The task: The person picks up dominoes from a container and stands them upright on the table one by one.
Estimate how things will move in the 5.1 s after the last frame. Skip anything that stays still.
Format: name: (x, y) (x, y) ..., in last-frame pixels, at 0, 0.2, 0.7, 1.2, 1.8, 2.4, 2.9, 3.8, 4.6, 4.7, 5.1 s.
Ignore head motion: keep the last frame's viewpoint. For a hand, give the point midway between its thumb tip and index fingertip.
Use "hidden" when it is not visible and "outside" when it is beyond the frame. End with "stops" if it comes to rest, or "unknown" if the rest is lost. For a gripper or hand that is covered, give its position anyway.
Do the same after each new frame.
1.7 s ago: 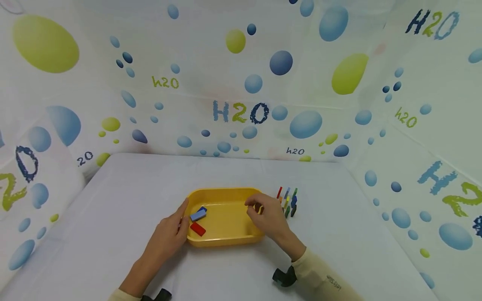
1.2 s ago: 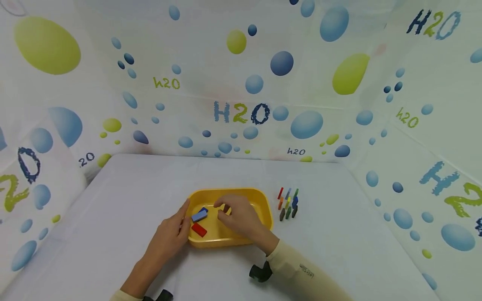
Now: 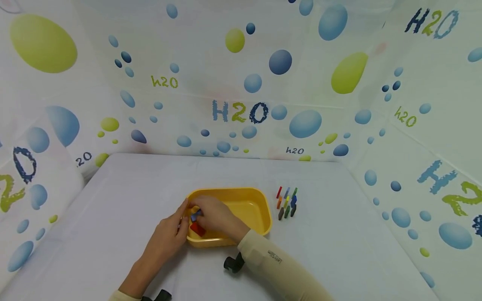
light blue domino: (196, 216) (197, 216) (196, 215) (196, 212) (202, 209) (209, 206) (219, 204) (249, 202) (262, 205) (263, 205) (267, 207)
right hand: (188, 214) (190, 218) (192, 219) (191, 217) (194, 216) (202, 213) (212, 210) (241, 207) (254, 209) (254, 209) (259, 210)

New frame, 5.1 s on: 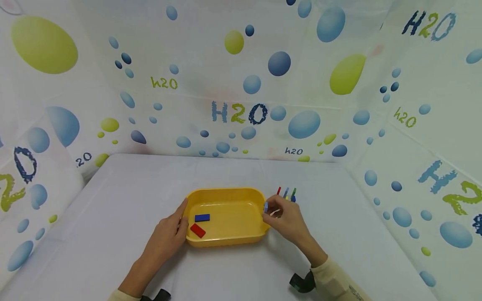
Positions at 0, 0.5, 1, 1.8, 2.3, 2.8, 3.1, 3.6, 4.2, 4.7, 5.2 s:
light blue domino: (267, 207) (273, 209) (279, 213) (283, 219) (283, 221) stops
right hand: (258, 210) (264, 213) (270, 217) (274, 222) (275, 225) (275, 225) (277, 224) (270, 212) (211, 219) (193, 217) (196, 220)

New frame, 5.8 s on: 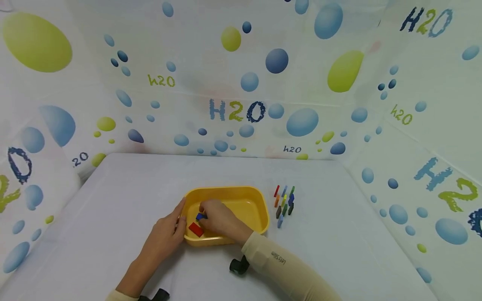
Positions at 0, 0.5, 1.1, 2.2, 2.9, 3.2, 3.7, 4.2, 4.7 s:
dark blue domino: (200, 217) (200, 219) (201, 216) (206, 211) (223, 206) (232, 205) (257, 201) (276, 201) (287, 204)
right hand: (195, 220) (195, 224) (193, 221) (198, 216) (215, 211) (225, 208) (249, 204) (268, 204) (280, 207)

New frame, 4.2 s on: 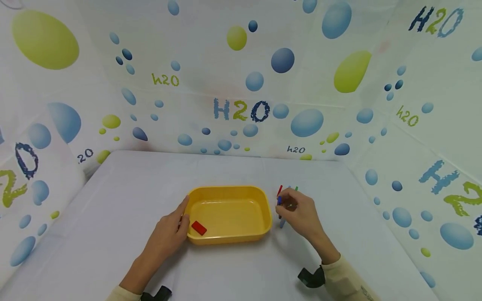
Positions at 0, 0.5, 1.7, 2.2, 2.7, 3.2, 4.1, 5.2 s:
dark blue domino: (279, 201) (291, 205) (290, 215) (289, 218) stops
right hand: (271, 204) (283, 207) (283, 217) (282, 220) (283, 220) (285, 215) (225, 211) (194, 222)

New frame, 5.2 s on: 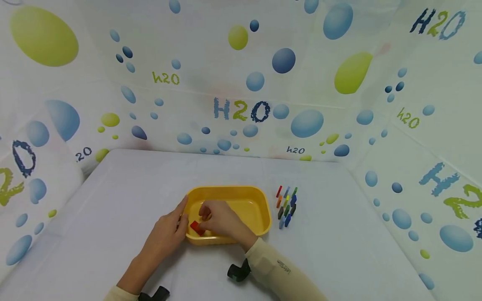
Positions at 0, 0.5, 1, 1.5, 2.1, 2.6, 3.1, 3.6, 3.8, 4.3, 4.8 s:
red domino: (197, 227) (196, 225) (196, 225) (196, 223) (200, 217) (206, 211) (213, 207) (228, 204) (234, 204) (241, 202) (258, 201)
right hand: (193, 222) (190, 227) (191, 228) (191, 228) (193, 222) (198, 216) (206, 213) (219, 209) (225, 208) (233, 205) (250, 203)

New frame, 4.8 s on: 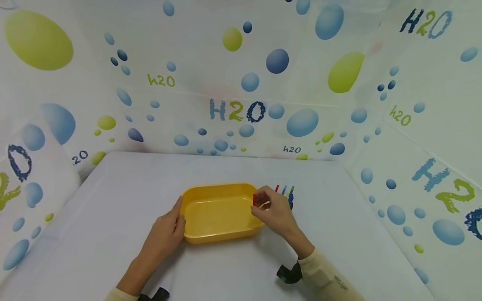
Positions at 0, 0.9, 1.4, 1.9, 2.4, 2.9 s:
red domino: (255, 200) (281, 200) (292, 204) (295, 210) (292, 214) (291, 215)
right hand: (246, 202) (273, 202) (284, 206) (287, 212) (285, 217) (284, 217)

